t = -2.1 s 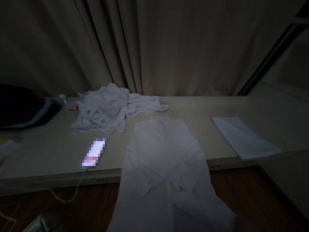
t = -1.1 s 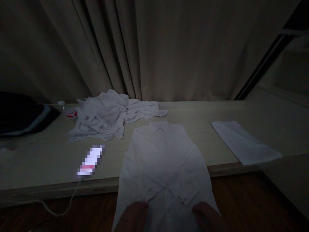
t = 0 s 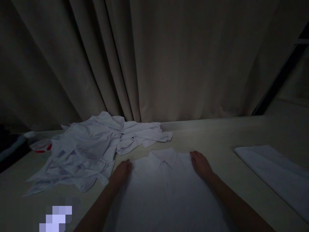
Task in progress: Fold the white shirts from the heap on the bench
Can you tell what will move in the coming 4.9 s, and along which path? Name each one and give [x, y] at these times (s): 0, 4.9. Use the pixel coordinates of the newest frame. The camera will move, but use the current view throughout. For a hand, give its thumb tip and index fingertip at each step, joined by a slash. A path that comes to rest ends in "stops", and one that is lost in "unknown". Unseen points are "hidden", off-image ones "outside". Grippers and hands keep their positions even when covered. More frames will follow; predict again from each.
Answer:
white collared shirt: [165, 200] outside
left hand: [130, 164]/[129, 161] outside
right hand: [193, 158]/[190, 153] outside

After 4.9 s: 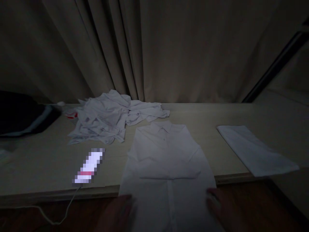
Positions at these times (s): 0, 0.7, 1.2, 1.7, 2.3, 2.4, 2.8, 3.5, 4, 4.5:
white collared shirt: [168, 180] [167, 182] [167, 178] [167, 178] [167, 178] [167, 178] [167, 178] [163, 151] [162, 143] [163, 145]
left hand: [128, 202]/[130, 197] [145, 173]/[146, 172] [139, 214]/[141, 212] unknown
right hand: [211, 197]/[209, 191] [194, 190]/[192, 181] outside [192, 195]/[187, 190] [202, 189]/[201, 176] [203, 180]/[203, 168] [187, 131]/[186, 126] [177, 122]/[179, 123] [177, 109]/[180, 109] [177, 112]/[179, 114]

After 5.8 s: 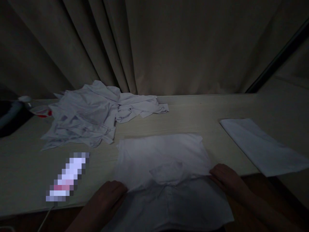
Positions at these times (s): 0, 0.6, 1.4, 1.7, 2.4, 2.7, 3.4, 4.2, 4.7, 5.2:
white collared shirt: [166, 177] [168, 182] [165, 188] [166, 185] [165, 173] [164, 167] [163, 156] [162, 158] [163, 159] [162, 156]
left hand: [122, 197]/[128, 196] [112, 222]/[122, 213] unknown
right hand: [211, 176]/[211, 176] [228, 189]/[225, 187] [228, 211]/[222, 206] [226, 202]/[220, 195] [201, 137]/[201, 140] [198, 129]/[198, 131] [193, 118]/[194, 120] [195, 152]/[199, 157] [201, 152]/[203, 153] [187, 187]/[180, 181]

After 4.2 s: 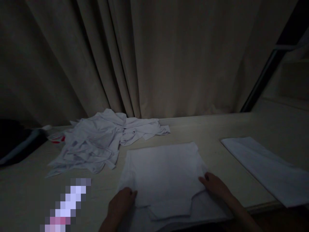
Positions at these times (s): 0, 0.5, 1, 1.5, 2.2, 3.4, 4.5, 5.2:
left hand: [136, 189]/[131, 198] [135, 191]/[128, 202] [155, 226]/[158, 223] [153, 222]/[157, 222] outside [165, 145]/[163, 147] [168, 162]/[167, 156] [135, 212]/[135, 198]
right hand: [201, 175]/[205, 181] [206, 175]/[209, 176] [196, 221]/[187, 213] [194, 212]/[189, 210] [175, 225]/[172, 220] unknown

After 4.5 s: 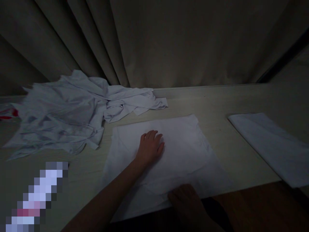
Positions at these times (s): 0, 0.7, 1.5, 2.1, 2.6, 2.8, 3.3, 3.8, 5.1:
left hand: [163, 144]/[162, 137] [122, 202]/[122, 186] outside/[166, 208] outside/[162, 212] [118, 181]/[113, 192] [118, 180]/[115, 186] [109, 183]/[103, 186] [108, 186]/[104, 179] [156, 130]/[154, 122]
right hand: [172, 203]/[170, 200] [195, 213]/[183, 202] [174, 191]/[171, 193] [180, 201]/[176, 197] [206, 151]/[208, 156] [203, 152]/[206, 157] [212, 153]/[210, 155] [211, 156]/[211, 154] [161, 127]/[161, 119]

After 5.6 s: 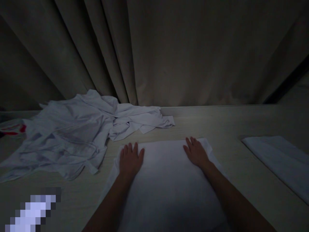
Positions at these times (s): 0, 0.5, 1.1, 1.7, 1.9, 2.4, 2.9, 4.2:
white collared shirt: [167, 186] [167, 186] [167, 186] [167, 186] [167, 186] [162, 190] [162, 192] [157, 194]
left hand: [145, 150]/[137, 143] [136, 153]/[129, 145] [155, 158]/[149, 148] [133, 161]/[127, 152] [102, 168]/[103, 163] [115, 162]/[115, 165] [114, 162]/[116, 162] [119, 189]/[119, 174]
right hand: [183, 147]/[185, 139] [190, 146]/[193, 139] [185, 152]/[187, 143] [198, 154]/[199, 145] [194, 147]/[195, 138] [128, 150]/[120, 146] [122, 150]/[118, 151] [116, 149]/[120, 146]

